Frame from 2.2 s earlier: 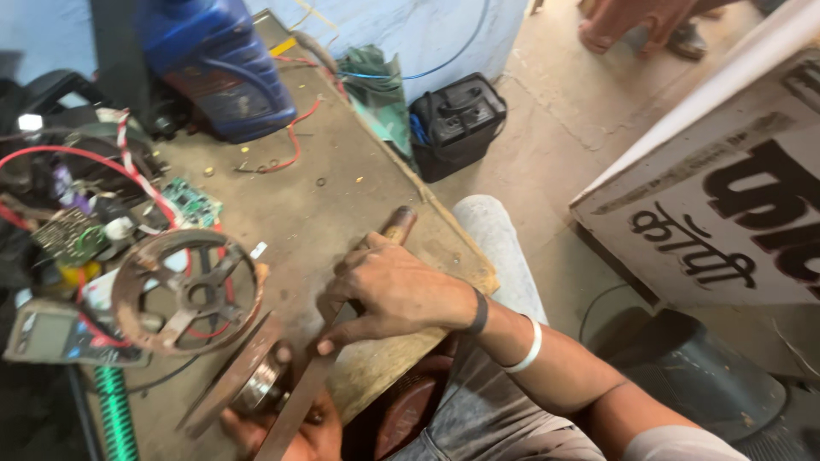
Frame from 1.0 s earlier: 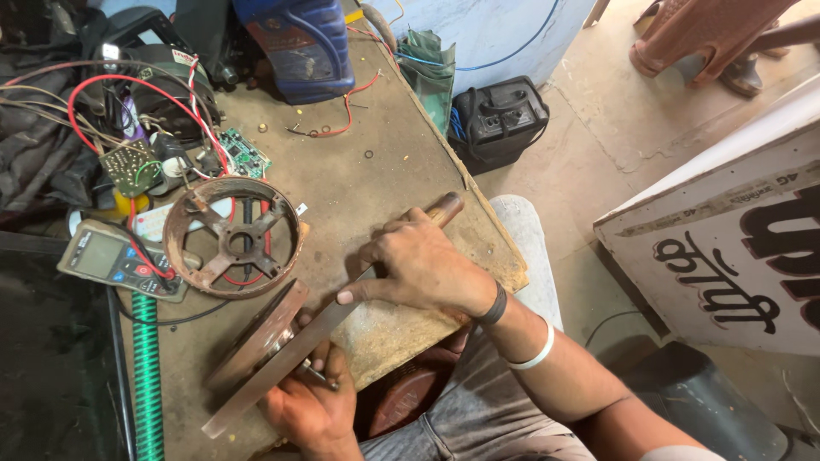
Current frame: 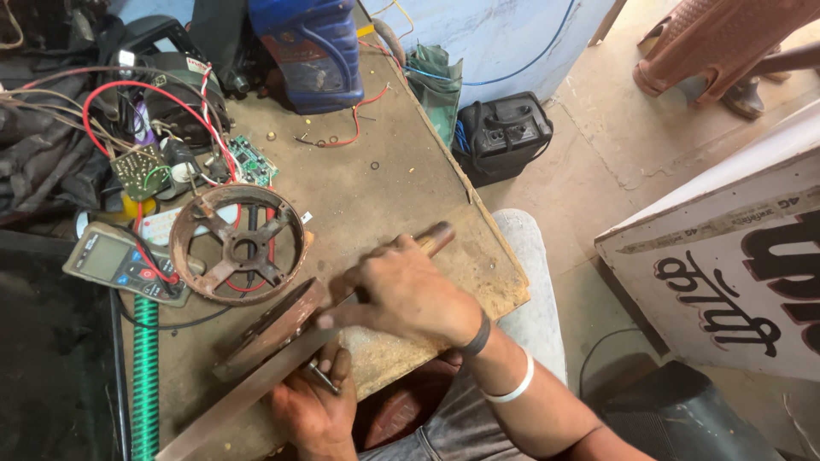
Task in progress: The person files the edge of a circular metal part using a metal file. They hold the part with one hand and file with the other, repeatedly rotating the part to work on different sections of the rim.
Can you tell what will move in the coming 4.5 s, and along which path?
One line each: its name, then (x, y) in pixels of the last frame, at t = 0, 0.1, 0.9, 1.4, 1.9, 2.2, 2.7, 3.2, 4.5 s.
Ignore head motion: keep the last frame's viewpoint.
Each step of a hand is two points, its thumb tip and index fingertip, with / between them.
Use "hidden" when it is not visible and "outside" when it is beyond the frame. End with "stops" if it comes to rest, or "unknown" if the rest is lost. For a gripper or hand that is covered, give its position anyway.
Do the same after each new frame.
flat metal file with wooden handle: (305, 344) (314, 344) (341, 329) (320, 338) (315, 336) (309, 341) (314, 336) (329, 327) (320, 331)
rusty round motor cover with rotor shaft: (274, 330) (269, 339) (264, 346) (260, 347) (250, 345) (262, 337) (269, 335) (270, 335) (283, 326)
left hand: (259, 355)/(290, 326) (254, 361)/(290, 325) (243, 371)/(282, 325) (253, 359)/(283, 329) (259, 356)/(283, 344) (251, 355)/(285, 327) (255, 353)/(288, 329) (252, 359)/(289, 335) (274, 344)/(301, 323)
right hand: (329, 331)/(348, 301) (335, 331)/(354, 303) (353, 327)/(370, 291) (333, 334)/(353, 307) (318, 338)/(345, 316) (315, 341)/(340, 313) (329, 331)/(353, 302) (341, 324)/(362, 288) (333, 323)/(365, 291)

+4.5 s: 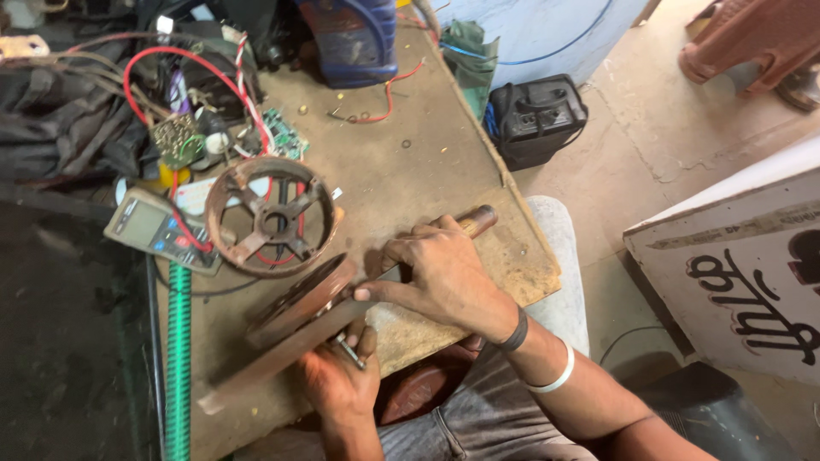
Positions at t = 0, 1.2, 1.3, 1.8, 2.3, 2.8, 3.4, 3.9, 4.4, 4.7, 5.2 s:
flat metal file with wooden handle: (347, 310) (379, 275) (378, 281) (329, 328) (352, 324) (363, 314) (368, 318) (370, 312) (359, 303) (373, 285) (376, 280)
rusty round motor cover with rotor shaft: (305, 303) (332, 285) (327, 288) (297, 310) (288, 322) (274, 327) (276, 329) (278, 327) (294, 312) (337, 285) (324, 289)
left hand: (295, 320)/(322, 302) (324, 302)/(347, 300) (322, 306)/(338, 303) (289, 330)/(315, 313) (270, 344)/(306, 308) (271, 336)/(299, 304) (290, 335)/(310, 310) (283, 329)/(301, 304) (302, 337)/(318, 310) (332, 311)/(353, 299) (311, 306)/(344, 301)
right hand: (362, 303)/(393, 274) (370, 270)/(391, 248) (370, 276)/(395, 251) (352, 310)/(373, 267) (367, 350)/(357, 293) (377, 325)/(358, 304) (386, 345)/(362, 326) (378, 339)/(358, 329) (388, 317)/(367, 294) (379, 300)/(368, 297) (374, 294)/(369, 284)

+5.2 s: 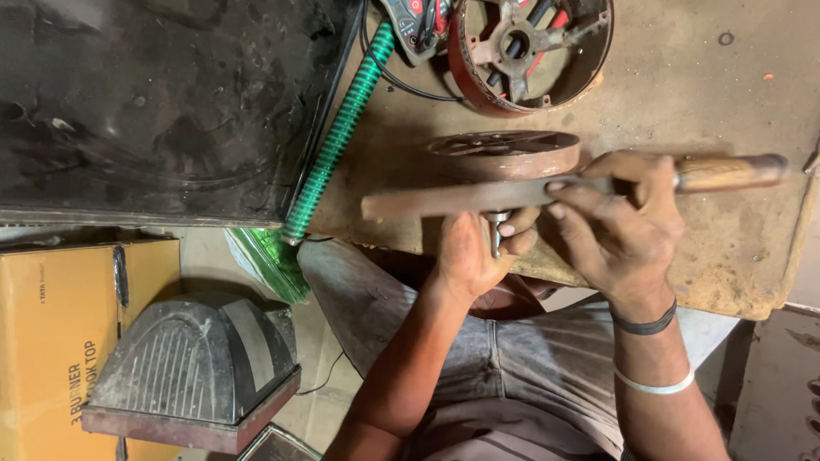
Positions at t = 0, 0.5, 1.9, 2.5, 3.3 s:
flat metal file with wooden handle: (573, 188) (576, 185) (582, 188) (587, 188) (595, 185)

